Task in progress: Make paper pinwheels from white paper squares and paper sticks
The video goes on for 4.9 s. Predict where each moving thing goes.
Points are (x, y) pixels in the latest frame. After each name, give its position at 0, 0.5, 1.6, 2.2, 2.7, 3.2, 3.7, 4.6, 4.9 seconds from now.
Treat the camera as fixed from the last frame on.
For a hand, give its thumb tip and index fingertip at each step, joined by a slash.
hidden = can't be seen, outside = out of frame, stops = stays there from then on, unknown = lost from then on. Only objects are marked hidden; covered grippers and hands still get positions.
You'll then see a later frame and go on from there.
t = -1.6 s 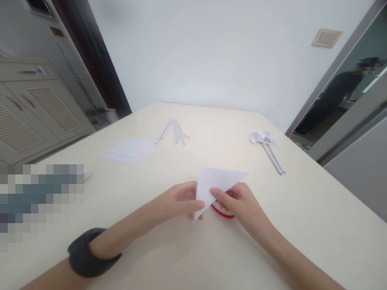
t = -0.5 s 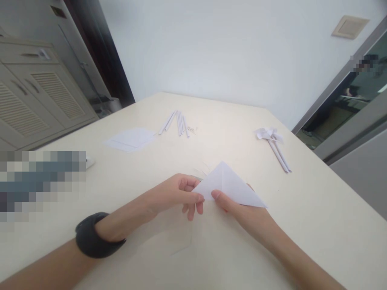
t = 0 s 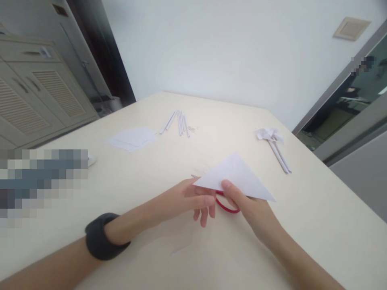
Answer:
white paper folded into a triangle: (235, 179) (209, 160) (183, 170) (170, 162) (169, 153) (166, 153) (167, 153) (173, 156) (172, 158)
red-handled scissors: (223, 198) (223, 198) (223, 198) (220, 192) (225, 184) (229, 186) (227, 192) (218, 201) (219, 202)
left hand: (214, 195)/(212, 202) (195, 168)/(193, 175) (204, 189)/(203, 197) (201, 182)/(199, 186) (200, 181)/(198, 176) (200, 177)/(196, 177) (201, 177)/(197, 177) (204, 176)/(203, 166) (205, 177)/(205, 164)
right hand: (225, 179)/(240, 201) (232, 173)/(238, 198) (213, 196)/(211, 210) (225, 195)/(226, 194) (224, 186)/(221, 188) (223, 178)/(230, 193) (223, 185)/(224, 205) (206, 199)/(219, 214) (206, 200)/(219, 214)

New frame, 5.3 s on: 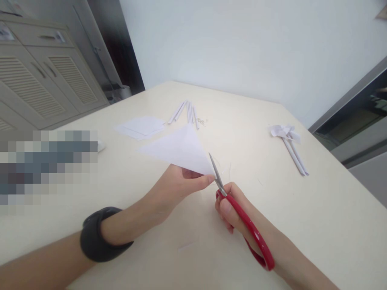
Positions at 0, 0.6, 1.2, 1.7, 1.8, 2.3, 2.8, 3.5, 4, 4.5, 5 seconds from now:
white paper folded into a triangle: (181, 150) (181, 152) (181, 151) (182, 151) (182, 151) (189, 147) (188, 147) (186, 149) (181, 151) (188, 154) (185, 156)
left hand: (217, 175)/(216, 161) (218, 174)/(218, 165) (218, 176)/(219, 162) (214, 178)/(219, 160) (214, 178)/(218, 165) (212, 172)/(210, 181) (213, 170)/(207, 187) (214, 169)/(209, 182) (210, 168)/(206, 181) (217, 179)/(214, 186) (216, 180)/(209, 193)
right hand: (219, 198)/(229, 212) (218, 205)/(230, 215) (216, 200)/(230, 214) (218, 202)/(231, 213) (218, 204)/(232, 214) (219, 199)/(234, 206) (218, 201)/(234, 210) (218, 198)/(232, 213) (219, 195)/(230, 211) (227, 197)/(229, 214) (222, 194)/(223, 213)

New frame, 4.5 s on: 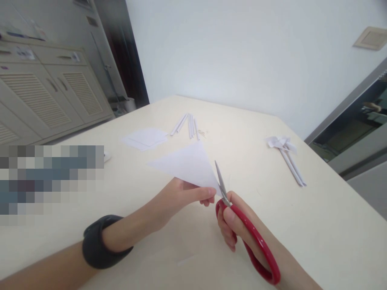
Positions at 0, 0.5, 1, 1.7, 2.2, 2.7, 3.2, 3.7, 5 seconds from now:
white paper folded into a triangle: (190, 166) (188, 168) (188, 167) (188, 167) (190, 170) (215, 190) (214, 200) (218, 203) (205, 232)
red-handled scissors: (233, 211) (231, 210) (231, 211) (229, 211) (237, 204) (244, 194) (250, 188) (254, 185) (238, 195)
left hand: (217, 190)/(214, 196) (215, 191)/(210, 203) (217, 191)/(211, 202) (217, 192)/(210, 204) (219, 197)/(214, 204) (228, 226)/(233, 217) (223, 199)/(227, 189) (211, 174)/(220, 183) (221, 199)/(207, 216)
right hand: (226, 207)/(229, 224) (221, 204)/(223, 223) (221, 208)/(225, 227) (218, 209)/(225, 226) (228, 199)/(237, 222) (226, 203)/(238, 200) (232, 196)/(242, 195) (236, 191)/(247, 194) (227, 209)/(238, 200)

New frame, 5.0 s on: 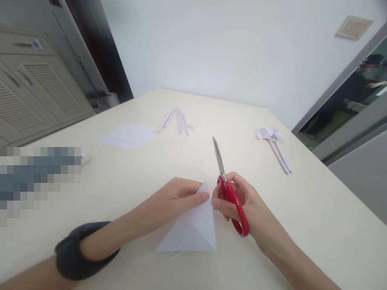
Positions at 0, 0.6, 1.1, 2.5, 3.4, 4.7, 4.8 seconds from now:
white paper folded into a triangle: (194, 227) (194, 231) (199, 200) (186, 190) stops
red-handled scissors: (227, 188) (234, 181) (236, 179) (217, 199) stops
left hand: (210, 193)/(196, 212) (214, 223)/(217, 221) (213, 202)/(215, 197) (203, 178)/(206, 183) (200, 174)/(202, 183) (197, 176)/(200, 179) (198, 176)/(200, 179)
right hand: (216, 202)/(226, 193) (221, 194)/(231, 189) (223, 189)/(231, 189) (205, 205)/(218, 211) (206, 204)/(217, 213) (208, 204)/(218, 218) (208, 205)/(218, 217)

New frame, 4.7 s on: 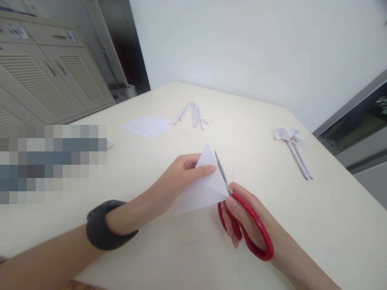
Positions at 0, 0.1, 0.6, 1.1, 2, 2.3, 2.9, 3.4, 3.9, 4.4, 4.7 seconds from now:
white paper folded into a triangle: (204, 184) (204, 185) (204, 186) (205, 184) (202, 206) (201, 212) (207, 210) (204, 216) (205, 217) (202, 204) (201, 205)
red-handled scissors: (233, 197) (233, 198) (233, 198) (235, 197) (245, 183) (245, 185) (244, 184) (244, 185) (245, 184) (251, 179) (252, 184)
left hand: (216, 171)/(218, 174) (216, 171)/(218, 175) (216, 170)/(219, 173) (217, 168)/(220, 172) (230, 190)/(230, 178) (230, 205)/(232, 178) (233, 197)/(228, 186) (232, 193)/(224, 198) (233, 194)/(225, 199) (226, 183)/(220, 187) (222, 174)/(216, 177)
right hand: (225, 200)/(233, 216) (224, 201)/(233, 215) (223, 203)/(235, 218) (221, 199)/(234, 213) (229, 193)/(242, 191) (228, 198)/(240, 191) (229, 195)/(242, 191) (229, 199)/(239, 193) (230, 206)/(240, 193) (236, 189)/(248, 186) (239, 188)/(252, 196)

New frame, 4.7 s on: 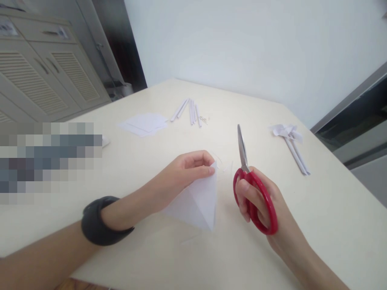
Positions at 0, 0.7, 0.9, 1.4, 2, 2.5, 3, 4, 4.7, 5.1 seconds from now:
white paper folded into a triangle: (197, 201) (206, 201) (207, 203) (206, 205) (209, 205) (210, 207) (210, 208) (204, 202) (202, 216) (193, 195)
red-handled scissors: (248, 179) (230, 191) (230, 191) (229, 192) (231, 190) (231, 192) (231, 192) (238, 178) (237, 179) (240, 172)
left hand: (218, 170)/(212, 173) (216, 163)/(209, 170) (216, 165)/(208, 172) (217, 166)/(208, 175) (216, 166)/(209, 174) (212, 170)/(209, 176) (213, 169)/(210, 175) (221, 176)/(218, 179) (226, 193)/(220, 184) (213, 166)/(208, 164)
right hand: (234, 183)/(248, 191) (220, 194)/(230, 202) (217, 197)/(228, 203) (218, 198)/(228, 204) (219, 193)/(231, 205) (221, 194)/(231, 208) (222, 191)/(230, 206) (226, 182)/(238, 186) (222, 190)/(236, 187) (240, 178)/(243, 178)

